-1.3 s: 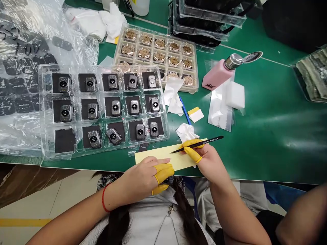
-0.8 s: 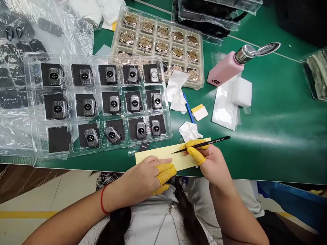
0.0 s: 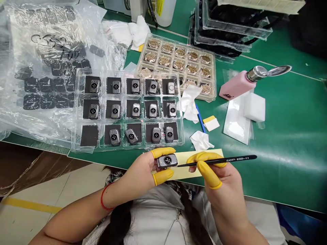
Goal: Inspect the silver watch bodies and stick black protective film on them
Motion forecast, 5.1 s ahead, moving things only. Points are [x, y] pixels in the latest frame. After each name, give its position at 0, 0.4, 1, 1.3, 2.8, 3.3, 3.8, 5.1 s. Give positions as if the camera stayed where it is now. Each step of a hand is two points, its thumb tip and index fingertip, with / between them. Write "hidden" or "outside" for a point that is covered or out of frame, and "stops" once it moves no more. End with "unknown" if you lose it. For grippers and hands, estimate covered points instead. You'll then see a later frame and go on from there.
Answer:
black tweezers: [217, 161] [216, 162] [215, 162] [241, 160] [240, 163] [221, 163] [212, 159] [218, 166]
silver watch body: [167, 161] [167, 161] [167, 162] [138, 155] hidden hidden [90, 137] [90, 137]
silver watch body: [114, 137] [114, 137] [114, 137] [114, 137] [114, 137] [110, 133] [156, 165] [169, 163]
left hand: [175, 174]/[176, 152] [175, 174]/[176, 152] [176, 173]/[177, 152] [141, 161]/[142, 143] [112, 138]/[108, 135] [108, 135]/[101, 132] [150, 170]/[153, 157] [170, 171]/[171, 156]
right hand: [196, 161]/[194, 161] [198, 161]/[194, 161] [194, 162]/[192, 163] [215, 159]/[219, 155] [221, 160]/[221, 157] [201, 163]/[199, 160] [195, 159]/[193, 159] [202, 166]/[200, 166]

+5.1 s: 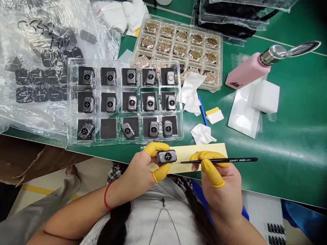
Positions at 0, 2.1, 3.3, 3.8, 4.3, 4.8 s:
black tweezers: [219, 161] [226, 153] [209, 153] [207, 152] [213, 148] [213, 148]
silver watch body: [167, 157] [100, 134] [109, 131] stops
left hand: [168, 165]/[169, 150] [107, 137]/[97, 129] [167, 173]/[174, 168] [168, 172]/[176, 169] [129, 140]/[123, 132] [131, 137]/[121, 130]
right hand: [201, 161]/[198, 161] [203, 157]/[204, 155] [190, 154]/[188, 158] [191, 153]/[189, 158] [197, 148]/[195, 152] [195, 148]/[193, 152]

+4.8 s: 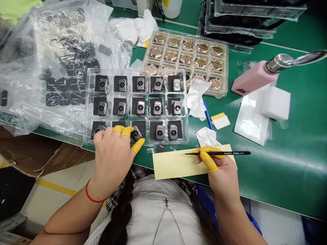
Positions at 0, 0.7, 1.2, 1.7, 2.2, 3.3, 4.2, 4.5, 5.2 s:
black tweezers: [218, 153] [219, 153] [243, 162] [233, 171] [236, 171] [245, 167] [259, 171] [248, 169] [226, 164]
silver watch body: [136, 133] [142, 127] [159, 145] [176, 157] [176, 160] [137, 136] hidden hidden hidden
yellow backing sheet: [193, 162] [193, 162] [193, 162] [193, 162] [193, 162] [193, 162] [210, 163] [196, 168] [188, 161]
left hand: [140, 139]/[130, 132] [138, 134]/[135, 128] [152, 150]/[155, 137] [176, 167]/[173, 150] [174, 169]/[175, 151] [140, 141]/[135, 132] unknown
right hand: [200, 153]/[198, 157] [200, 153]/[199, 157] [217, 158]/[217, 160] [208, 167]/[209, 167] [209, 167]/[209, 168] [219, 163]/[220, 165] [252, 167]/[236, 162] [227, 166]/[220, 164] [206, 161]/[203, 160]

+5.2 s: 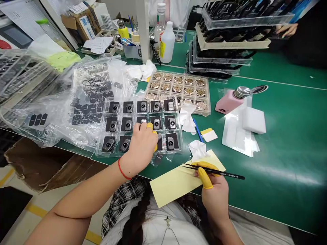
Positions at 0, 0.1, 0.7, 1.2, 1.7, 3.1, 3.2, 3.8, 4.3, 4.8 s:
black tweezers: [214, 171] [215, 172] [196, 175] [191, 162] [190, 162] [194, 163] [194, 163] [211, 164] [214, 165] [215, 166]
silver watch body: hidden hidden [160, 161] [160, 159] [160, 159] [160, 160] [160, 160] [160, 165] [164, 162] [158, 144]
left hand: [154, 142]/[151, 142] [154, 142]/[151, 139] [156, 167]/[158, 156] [156, 165]/[159, 156] [157, 165]/[160, 154] [162, 169]/[160, 155] [162, 170]/[160, 156] [160, 172]/[160, 159] [166, 166]/[163, 156] [162, 149]/[153, 139]
right hand: [197, 169]/[195, 169] [198, 168]/[196, 171] [182, 173]/[181, 169] [176, 164]/[175, 166] [175, 165]/[176, 167] [180, 163]/[179, 164] [180, 164]/[179, 164] [196, 161]/[197, 162] [198, 163]/[201, 161] [198, 164]/[200, 162]

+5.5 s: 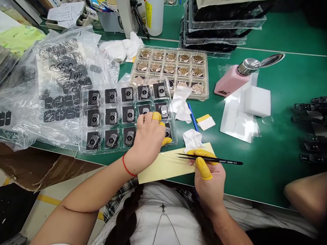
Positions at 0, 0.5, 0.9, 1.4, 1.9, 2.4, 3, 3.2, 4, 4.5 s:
black tweezers: [210, 159] [212, 165] [180, 161] [179, 160] [191, 161] [193, 164] [198, 162] [198, 162] [196, 162] [189, 162]
silver watch body: [167, 133] [160, 134] [145, 155] [146, 155] [149, 159] [153, 164] [152, 163] [149, 164] [143, 161] [145, 169]
left hand: [166, 135]/[160, 134] [158, 140]/[162, 129] [145, 163]/[147, 148] [146, 161]/[149, 147] [151, 167]/[153, 150] [155, 173]/[158, 153] [151, 170]/[157, 155] [149, 172]/[156, 157] [149, 171]/[152, 146] [153, 183]/[160, 158]
right hand: [193, 158]/[193, 158] [189, 161]/[188, 161] [165, 163]/[162, 161] [166, 162]/[164, 166] [178, 161]/[177, 160] [176, 165]/[174, 169] [185, 163]/[184, 163] [187, 161]/[186, 161] [185, 163]/[185, 161] [177, 164]/[176, 163]

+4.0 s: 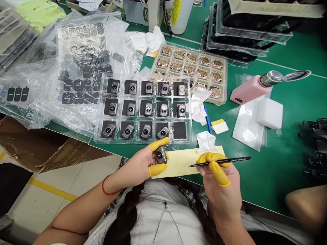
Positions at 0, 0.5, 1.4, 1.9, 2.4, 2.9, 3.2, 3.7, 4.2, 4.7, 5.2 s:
black tweezers: [220, 162] [214, 161] [206, 163] [224, 161] [234, 160] [232, 162] [235, 162] [223, 167] [200, 159] [199, 155] [200, 155]
silver watch body: [161, 156] [162, 163] [163, 168] [164, 168] [183, 128] stops
silver watch body: [181, 110] [181, 110] [181, 110] [181, 110] [181, 110] [181, 110] [181, 110] [186, 104] [162, 151] stops
left hand: [168, 166]/[170, 142] [171, 178]/[177, 154] [172, 183]/[180, 159] [171, 172]/[182, 162] [184, 134]/[187, 123] [187, 128]/[188, 121] [184, 110]/[177, 107] [184, 108]/[185, 101] [163, 156]/[170, 146] stops
right hand: [208, 162]/[207, 160] [200, 162]/[199, 161] [189, 165]/[189, 169] [202, 160]/[202, 160] [218, 157]/[217, 155] [217, 159]/[215, 158] [219, 160]/[217, 158] [204, 165]/[202, 164] [184, 159]/[181, 161] [184, 156]/[182, 161] [185, 157]/[183, 156]

